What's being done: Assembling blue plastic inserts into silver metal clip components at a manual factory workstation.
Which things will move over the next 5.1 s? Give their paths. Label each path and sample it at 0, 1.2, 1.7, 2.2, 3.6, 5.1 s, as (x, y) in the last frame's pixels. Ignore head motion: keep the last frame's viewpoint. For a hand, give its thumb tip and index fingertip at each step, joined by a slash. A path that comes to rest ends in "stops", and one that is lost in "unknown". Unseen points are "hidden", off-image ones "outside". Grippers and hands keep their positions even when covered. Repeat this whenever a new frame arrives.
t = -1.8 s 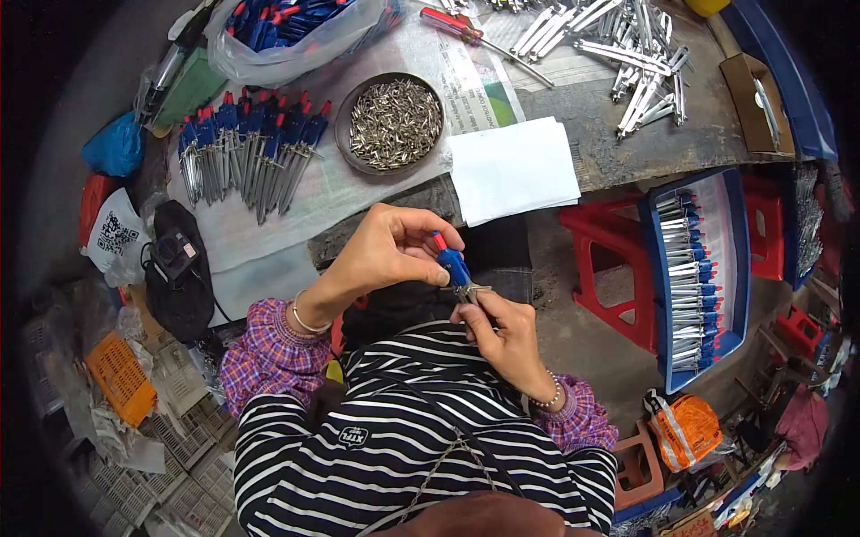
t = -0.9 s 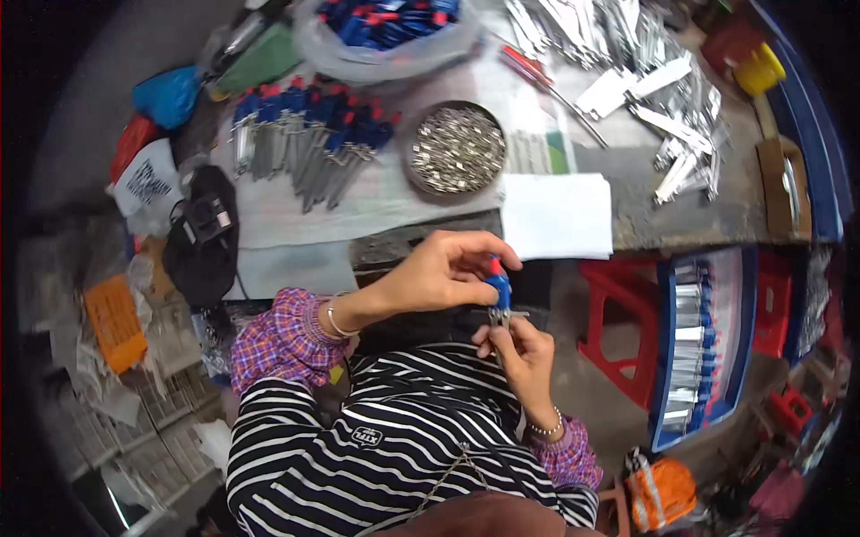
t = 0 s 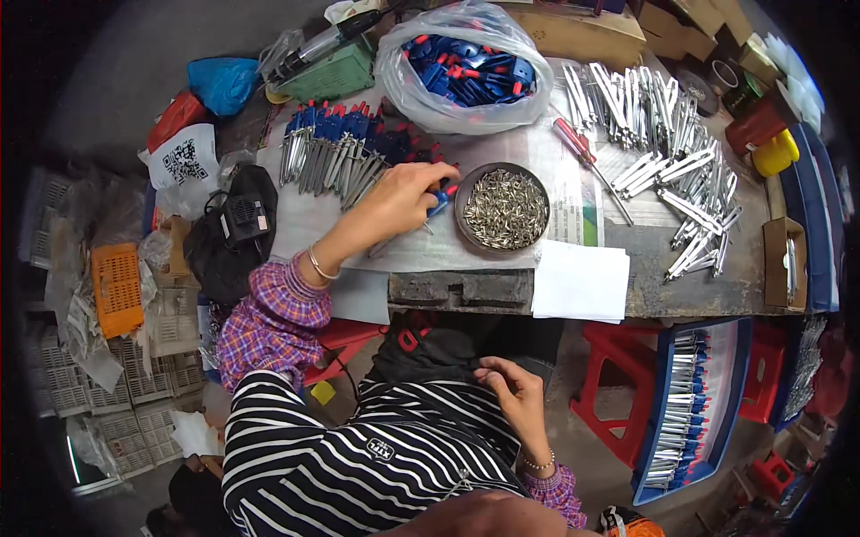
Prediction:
left hand: (435, 204)/(455, 177) (394, 110)/(404, 100) (415, 54)/(429, 43) (393, 65)/(397, 51) (386, 54)/(390, 38) (369, 93)/(403, 73)
right hand: (491, 375)/(485, 362) (536, 139)/(513, 109) (545, 69)/(544, 48) (545, 78)/(536, 58) (559, 64)/(557, 48) (716, 244)/(722, 227)

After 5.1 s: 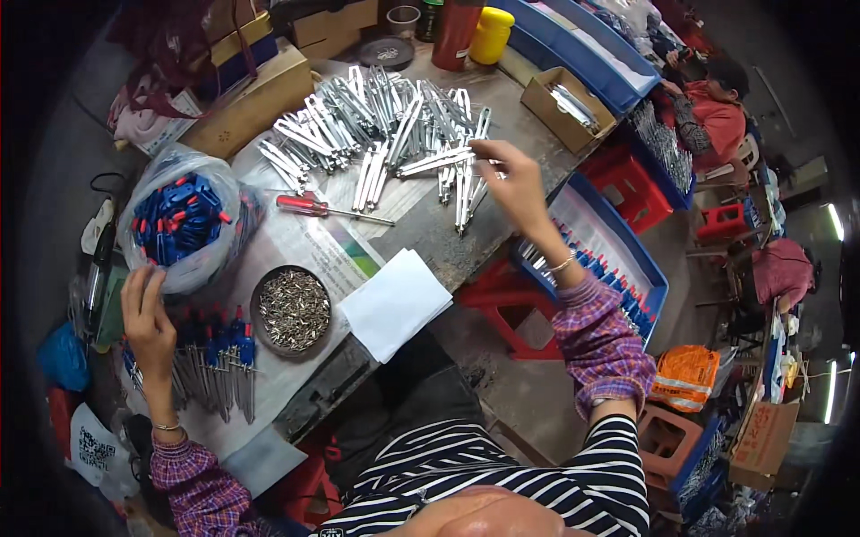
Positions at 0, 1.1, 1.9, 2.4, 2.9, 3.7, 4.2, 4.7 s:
silver metal compass legs with cross screw: hidden (486, 132) (435, 351) (431, 380) (451, 346) (483, 288) (479, 290) (476, 290)
red-handled screwdriver: (335, 212) (335, 212) (335, 212) (335, 212) (335, 212) (335, 212) (337, 216) (329, 230)
left hand: (146, 305)/(152, 271) (167, 321)/(165, 284) (383, 337)/(399, 298) (401, 356)/(405, 348) (392, 321)/(401, 308) (320, 212)/(338, 196) (324, 213)/(337, 207) (304, 237)/(320, 221)
right hand: (480, 163)/(475, 145) (474, 127)/(483, 116) (438, 352)/(423, 350) (432, 371)/(408, 383) (446, 344)/(433, 348) (483, 294)/(485, 290) stops

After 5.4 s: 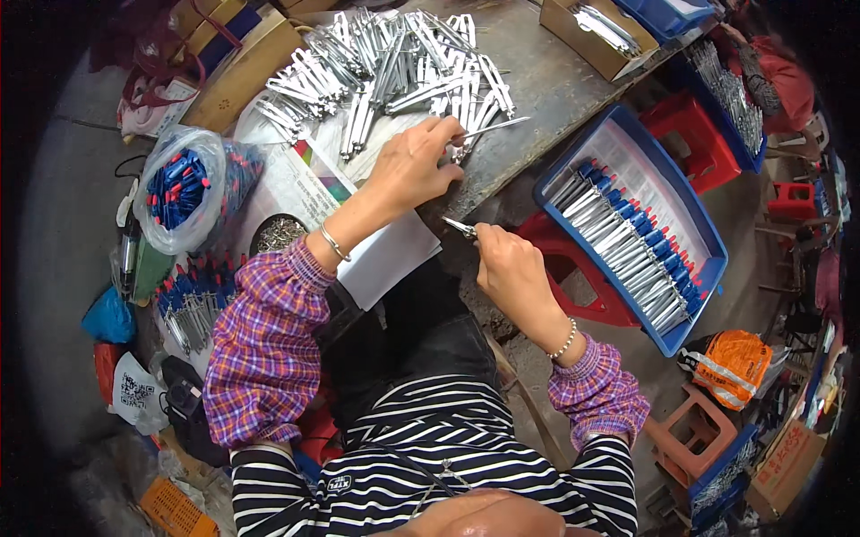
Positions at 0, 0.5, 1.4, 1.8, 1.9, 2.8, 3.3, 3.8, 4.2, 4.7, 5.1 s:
silver metal compass legs with cross screw: (481, 238) (479, 239) (497, 237) (496, 261) (484, 281) (407, 353) (405, 355) (414, 356) (411, 360) stops
red-handled screwdriver: (468, 134) (373, 172) (326, 190) (326, 175) stops
blue plastic insert with red tip: hidden hidden hidden hidden (208, 180) (355, 314) (351, 316) (369, 334) (374, 333) (381, 352) (381, 346)
left hand: (455, 170)/(455, 140) (397, 180)/(402, 170) (309, 197)/(320, 183) (208, 185)/(212, 171) (209, 187)/(213, 171) (338, 303)/(347, 291) (333, 305)/(339, 298) (355, 323)/(366, 316) (366, 350)/(375, 323) (373, 364)/(380, 340) (376, 360)/(378, 335)
right hand: (485, 247)/(485, 242) (489, 253)/(487, 251) (494, 239)/(498, 239) (490, 261)/(491, 273) (479, 282)/(480, 293) (406, 358)/(398, 362) (403, 361)/(395, 365) (410, 357)/(400, 364) (405, 358)/(398, 366) stops

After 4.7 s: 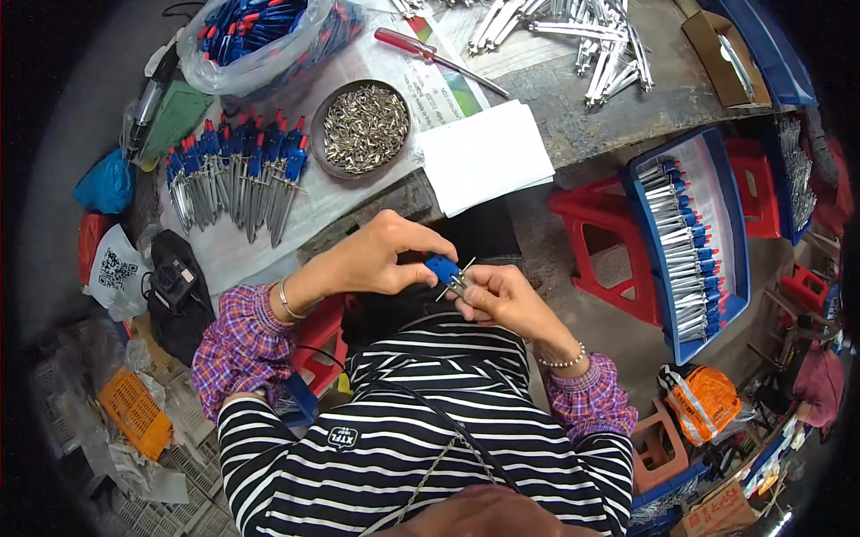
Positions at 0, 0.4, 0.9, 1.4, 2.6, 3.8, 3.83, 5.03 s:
blue plastic insert with red tip: (442, 268) (445, 261) (443, 263) (444, 264) (456, 256) (449, 241) (447, 240) (438, 252)
left hand: (433, 280)/(450, 254) (436, 276)/(449, 248) (437, 277)/(446, 252) (436, 280)/(448, 253) (389, 197)/(407, 167) (398, 207)/(401, 197) (405, 227)/(408, 214) (433, 268)/(442, 233)
right hand: (463, 292)/(450, 298) (467, 288)/(453, 295) (468, 290)/(455, 298) (469, 294)/(456, 300) (474, 289)/(466, 293) (463, 278)/(457, 284) stops

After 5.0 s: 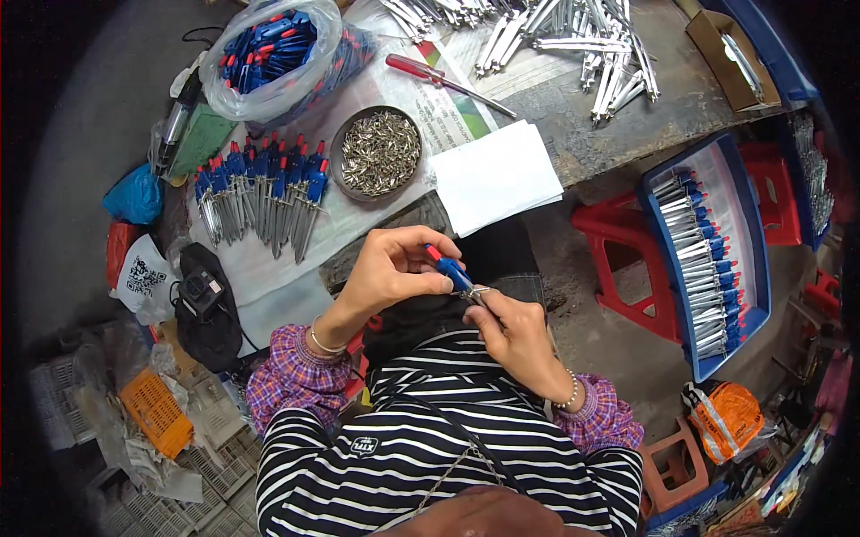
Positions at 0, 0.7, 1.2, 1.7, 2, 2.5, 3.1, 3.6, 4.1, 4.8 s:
silver metal compass legs with cross screw: (481, 299) (481, 305) (478, 304) (485, 305) (470, 302) (476, 301) (477, 299) (480, 300) (496, 291) (497, 294)
blue plastic insert with red tip: (451, 271) (453, 277) (455, 272) (466, 268) (446, 269) (452, 268) (454, 267) (457, 268) (482, 252) (484, 254)
left hand: (445, 287)/(454, 253) (447, 291)/(456, 260) (451, 281)/(458, 256) (350, 175)/(351, 148) (355, 176)/(356, 161) (359, 163)/(362, 153) (361, 162)/(363, 156) (352, 163)/(353, 154) (440, 238)/(446, 232) (467, 269)/(470, 258)
right hand: (476, 307)/(471, 300) (477, 315)/(473, 297) (474, 311)/(471, 313) (478, 306)/(473, 317) (462, 305)/(456, 309) (467, 305)/(463, 312) (469, 305)/(462, 309) (470, 303)/(466, 312) (489, 295)/(477, 291) (489, 298)/(477, 292)

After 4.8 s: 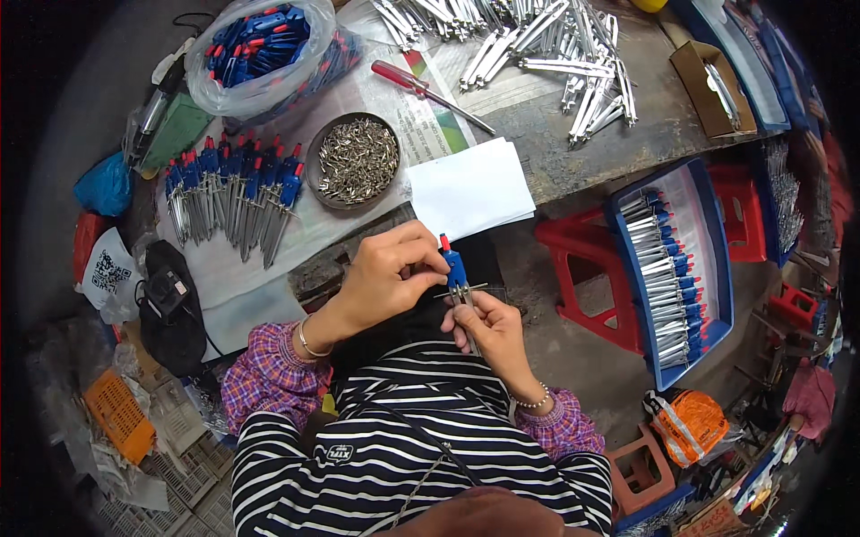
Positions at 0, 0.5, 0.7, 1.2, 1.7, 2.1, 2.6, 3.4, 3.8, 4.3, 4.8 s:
silver metal compass legs with cross screw: (465, 305) (463, 307) (463, 307) (460, 310) (463, 310) (463, 311) (462, 314) (538, 271) (546, 247) stops
red-handled screwdriver: (434, 95) (434, 95) (434, 95) (434, 95) (434, 95) (434, 95) (434, 95) (434, 95) (419, 84) (515, 147) (550, 169)
blue plastic insert with red tip: (453, 266) (450, 267) (450, 268) (447, 273) (449, 277) (446, 278) (444, 282) (530, 228) (540, 201) (536, 196) (541, 209)
left hand: (438, 280)/(442, 270) (434, 274)/(436, 265) (435, 276)/(436, 265) (434, 277)/(433, 270) (435, 288)/(434, 273) (441, 295)/(445, 262) (443, 299)/(448, 267) (413, 108)/(445, 88) (412, 86)/(435, 76) (555, 173)/(574, 167) (558, 189)/(573, 187)
right hand: (457, 309)/(445, 302) (456, 309)/(444, 304) (455, 310)/(443, 305) (453, 315)/(441, 312) (456, 314)/(449, 324) (457, 315)/(451, 324) (455, 319)/(448, 329) (532, 268)/(517, 269) (546, 237)/(529, 238) (540, 228)/(522, 231) (538, 230)/(523, 239)

